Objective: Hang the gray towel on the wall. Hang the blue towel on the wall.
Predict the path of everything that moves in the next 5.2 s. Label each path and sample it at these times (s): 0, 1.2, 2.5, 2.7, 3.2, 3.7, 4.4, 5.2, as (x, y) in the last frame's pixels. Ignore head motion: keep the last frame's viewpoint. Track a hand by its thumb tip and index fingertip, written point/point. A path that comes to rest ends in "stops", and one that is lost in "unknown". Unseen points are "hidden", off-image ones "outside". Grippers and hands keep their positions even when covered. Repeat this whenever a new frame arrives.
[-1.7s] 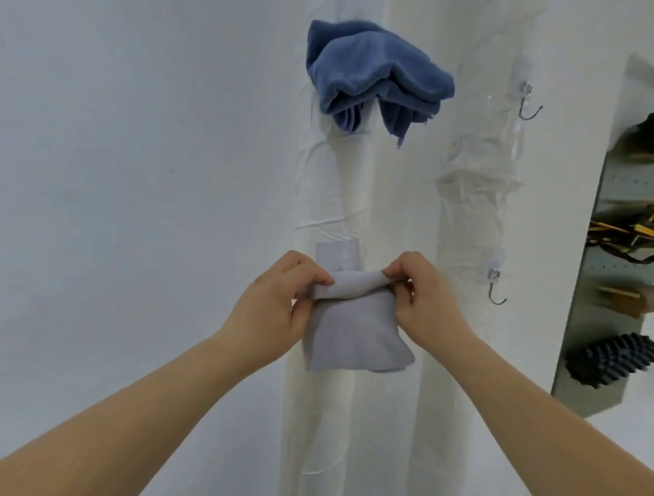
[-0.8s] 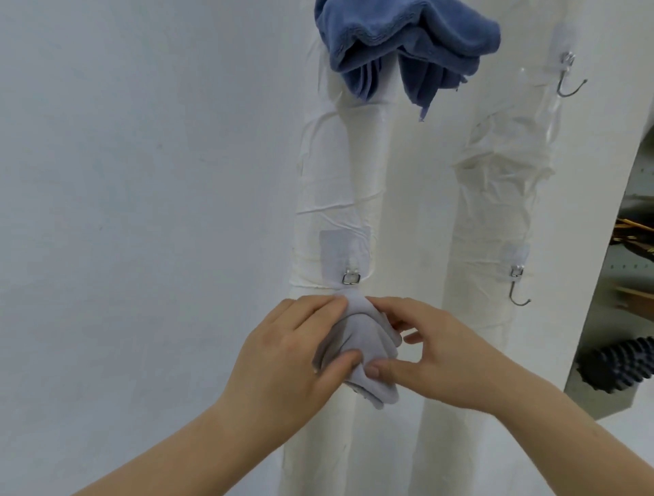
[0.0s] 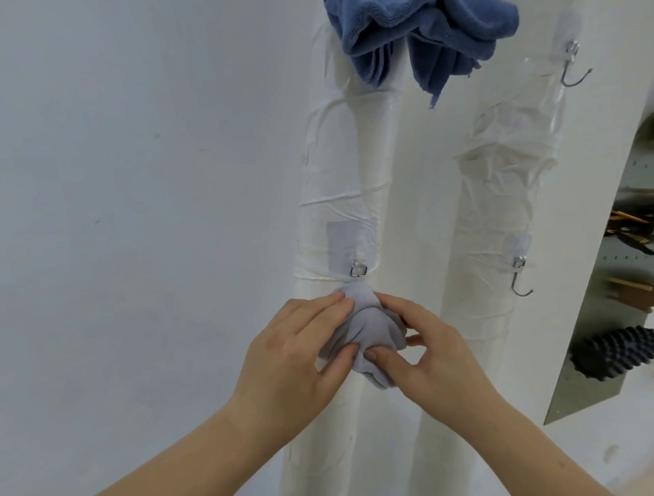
blue towel: hidden hidden hidden hidden hidden hidden outside (545, 293)
left hand: (348, 346)/(344, 303) (400, 468)/(406, 454) unknown
right hand: (373, 351)/(372, 299) (427, 356)/(426, 331) unknown

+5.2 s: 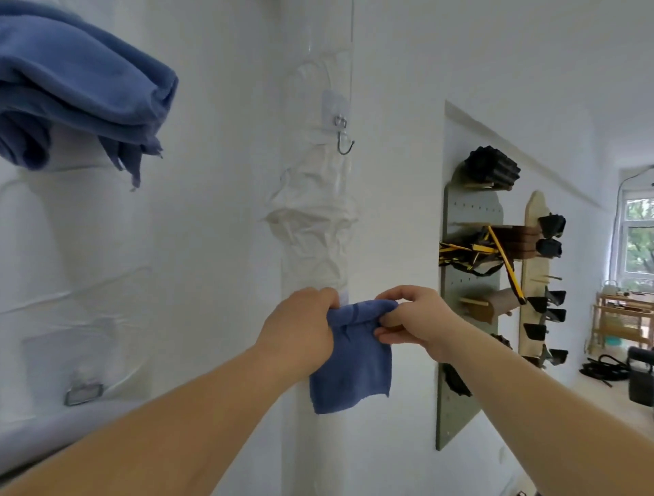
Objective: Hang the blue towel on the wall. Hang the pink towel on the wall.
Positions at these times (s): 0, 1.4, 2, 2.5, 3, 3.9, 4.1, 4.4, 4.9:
blue towel: (352, 356) (351, 371) (354, 378) (354, 380) (321, 397) hidden hidden hidden hidden
left hand: (325, 318)/(337, 319) (345, 390)/(335, 365) (339, 369)/(339, 333) (333, 354)/(333, 339) (368, 430)/(373, 403) unknown
right hand: (388, 328)/(376, 308) (356, 388)/(344, 340) (359, 389)/(342, 349) (372, 350)/(347, 325) (388, 384)/(375, 364) unknown

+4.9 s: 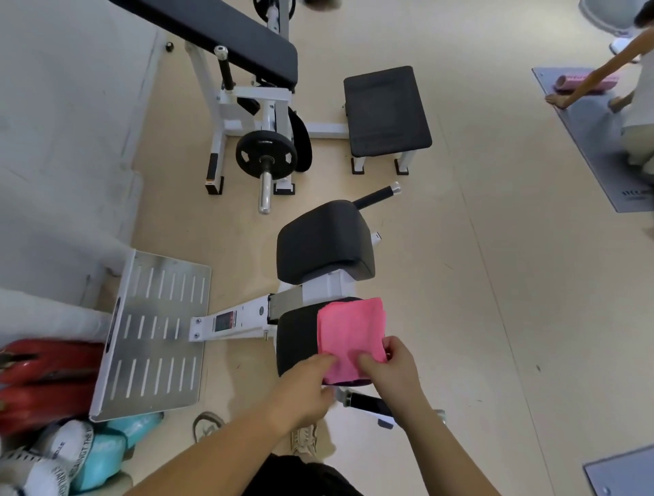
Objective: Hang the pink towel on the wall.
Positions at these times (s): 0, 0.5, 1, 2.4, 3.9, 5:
pink towel: (352, 337) (220, 335) outside outside outside outside
left hand: (331, 383)/(339, 355) (208, 342)/(200, 298) outside outside outside outside
right hand: (360, 359)/(373, 360) (189, 345)/(177, 325) outside outside outside outside

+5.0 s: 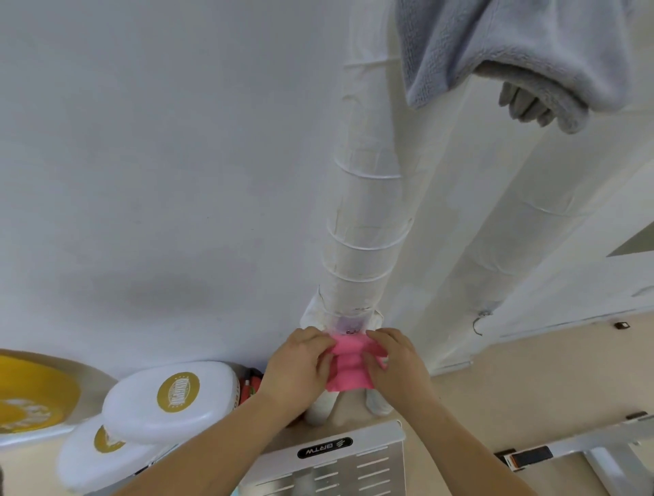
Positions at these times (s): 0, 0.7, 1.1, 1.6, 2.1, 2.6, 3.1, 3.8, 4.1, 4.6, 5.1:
pink towel: hidden hidden hidden hidden hidden outside outside (528, 370) (506, 336) (485, 347) (489, 343)
left hand: (328, 353)/(335, 350) outside outside unknown
right hand: (371, 356)/(367, 335) outside outside unknown

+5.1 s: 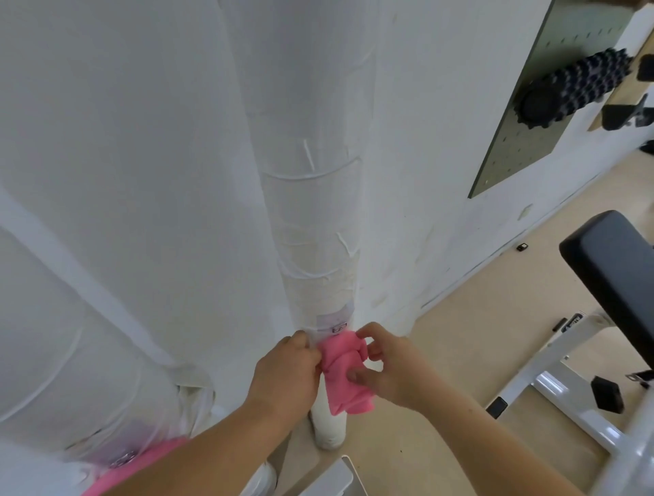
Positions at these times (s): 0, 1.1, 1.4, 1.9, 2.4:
left hand: (319, 356)/(323, 360) (345, 362)/(344, 350) (342, 353)/(346, 354) (343, 349)/(344, 359) (338, 364)/(336, 356)
right hand: (351, 375)/(355, 345) (361, 363)/(349, 336) (360, 364)/(344, 341) (357, 364)/(341, 340) (358, 360)/(352, 330)

